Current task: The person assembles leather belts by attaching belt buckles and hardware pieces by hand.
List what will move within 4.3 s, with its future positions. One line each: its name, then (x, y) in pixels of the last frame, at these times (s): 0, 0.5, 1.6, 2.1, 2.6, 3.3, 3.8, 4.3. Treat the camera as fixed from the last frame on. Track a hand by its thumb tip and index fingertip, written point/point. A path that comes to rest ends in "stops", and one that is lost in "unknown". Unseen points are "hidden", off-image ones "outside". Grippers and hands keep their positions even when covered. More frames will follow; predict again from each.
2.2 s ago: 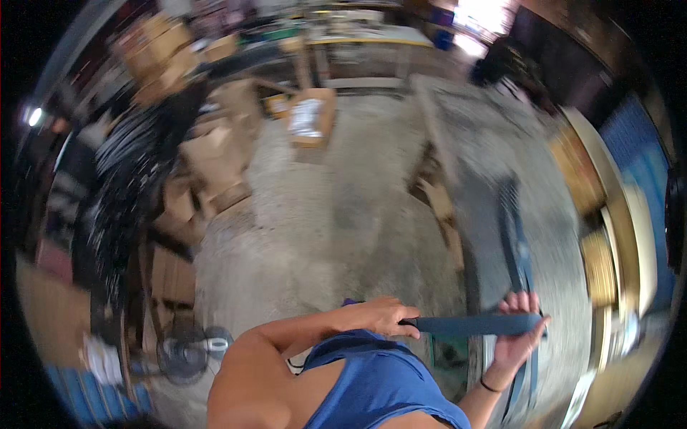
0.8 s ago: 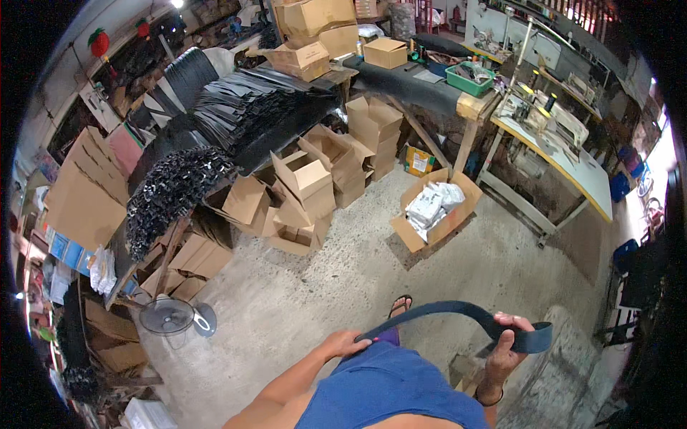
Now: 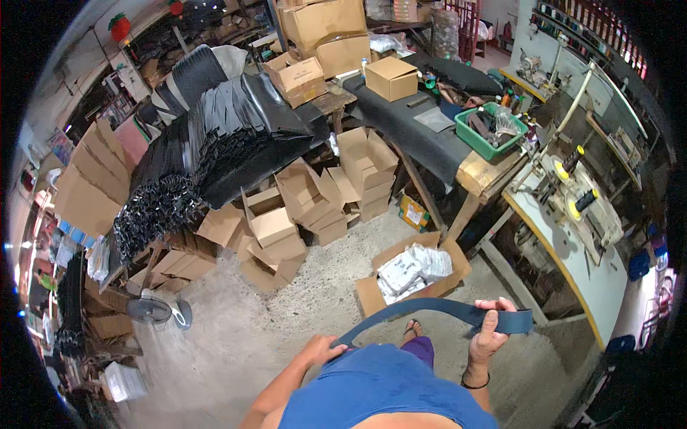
dark blue belt with metal buckle: (445, 307) (480, 275) (554, 401) outside hidden hidden (661, 283) (653, 230)
left hand: (345, 348)/(339, 345) (372, 347)/(363, 347) (500, 354)/(487, 345) (541, 390)/(536, 380) (592, 387)/(591, 379) (625, 336)/(621, 332) (636, 293)/(631, 291) (632, 250)/(626, 250)
right hand: (491, 313)/(501, 298) (523, 261)/(527, 250) outside unknown

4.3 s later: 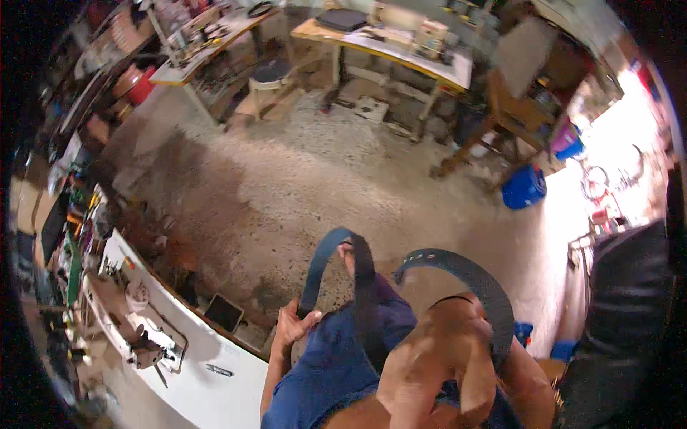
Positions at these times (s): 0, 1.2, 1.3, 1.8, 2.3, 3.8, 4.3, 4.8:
dark blue belt with metal buckle: (365, 287) (164, 141) (146, 142) (98, 113) (90, 102) (71, 118) (60, 138) (46, 169)
left hand: (320, 311)/(311, 306) (128, 128)/(131, 131) (120, 115)/(123, 119) (100, 109)/(103, 112) (90, 101)/(92, 102) (71, 118)/(73, 118) (60, 133)/(62, 137) (41, 165)/(44, 167)
right hand: (500, 408)/outside (210, 117)/(212, 127) (208, 133)/(209, 139) (169, 124)/(175, 123) (141, 96)/(143, 97) (72, 118)/(70, 120) (59, 139)/(59, 142) (52, 167)/(50, 170)

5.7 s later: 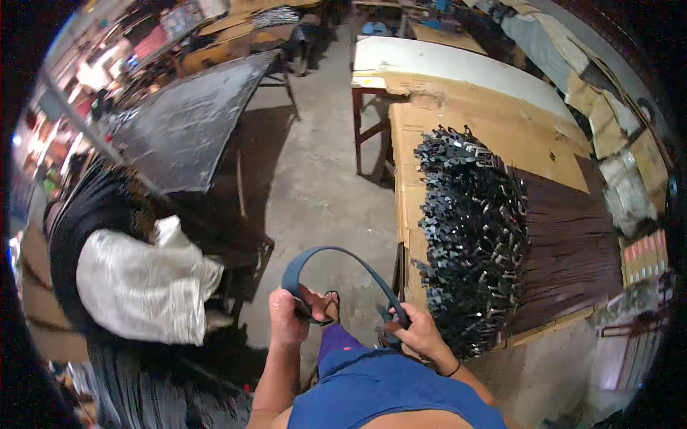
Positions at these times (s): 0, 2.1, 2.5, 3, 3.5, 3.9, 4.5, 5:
dark blue belt with metal buckle: (349, 253) (294, 32) (303, 17) (323, 8) (338, 2) outside outside outside
left hand: (275, 293)/(310, 302) (257, 29)/(265, 38) (279, 14)/(282, 20) (303, 9)/(306, 10) outside/(323, 2) outside outside outside
right hand: (385, 327)/(392, 310) (305, 45)/(311, 47) (312, 26)/(315, 29) (333, 15)/(336, 16) (348, 9)/(353, 10) (361, 1)/(365, 3) outside outside

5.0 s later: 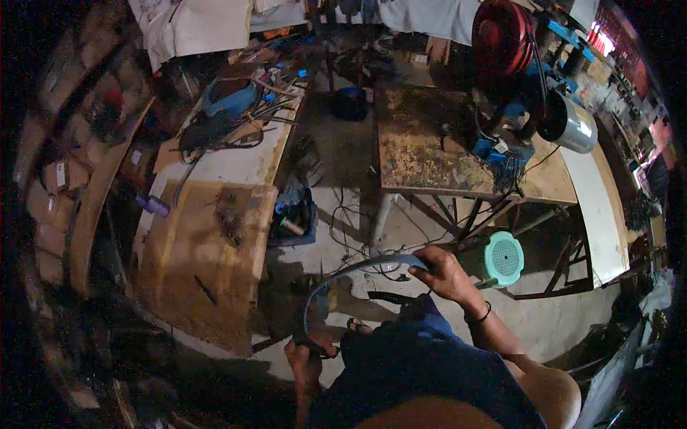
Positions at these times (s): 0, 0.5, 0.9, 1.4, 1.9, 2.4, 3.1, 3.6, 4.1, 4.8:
dark blue belt with metal buckle: (365, 263) (376, 255) (382, 255) (390, 254) (375, 256) (402, 274) (554, 288) (601, 326) (618, 331) (640, 320)
left hand: (302, 347)/(320, 343) (315, 327)/(323, 324) (321, 330)/(321, 319) (309, 331)/(319, 331) (333, 318)/(337, 318) (365, 305)/(367, 310) (564, 269)/(565, 292) (611, 307)/(600, 332) (620, 327)/(614, 335) (639, 322)/(638, 319)
right hand: (411, 271)/(413, 259) (424, 268)/(426, 258) (427, 270)/(430, 258) (427, 271)/(430, 260) (426, 280)/(428, 274) (451, 301)/(455, 294) (526, 327)/(525, 327) (597, 342)/(593, 338) (616, 335)/(612, 337) (637, 327)/(636, 326)

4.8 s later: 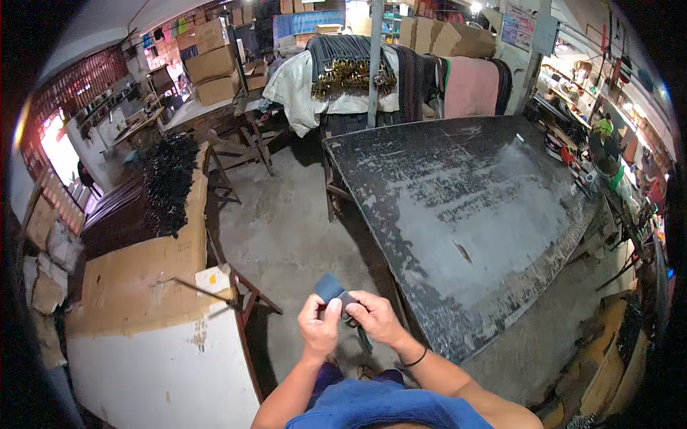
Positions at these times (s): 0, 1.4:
dark blue belt with metal buckle: (330, 289) (225, 109)
left hand: (335, 301)/(328, 304) (214, 111)/(216, 115)
right hand: (349, 304)/(344, 295) (253, 126)/(253, 125)

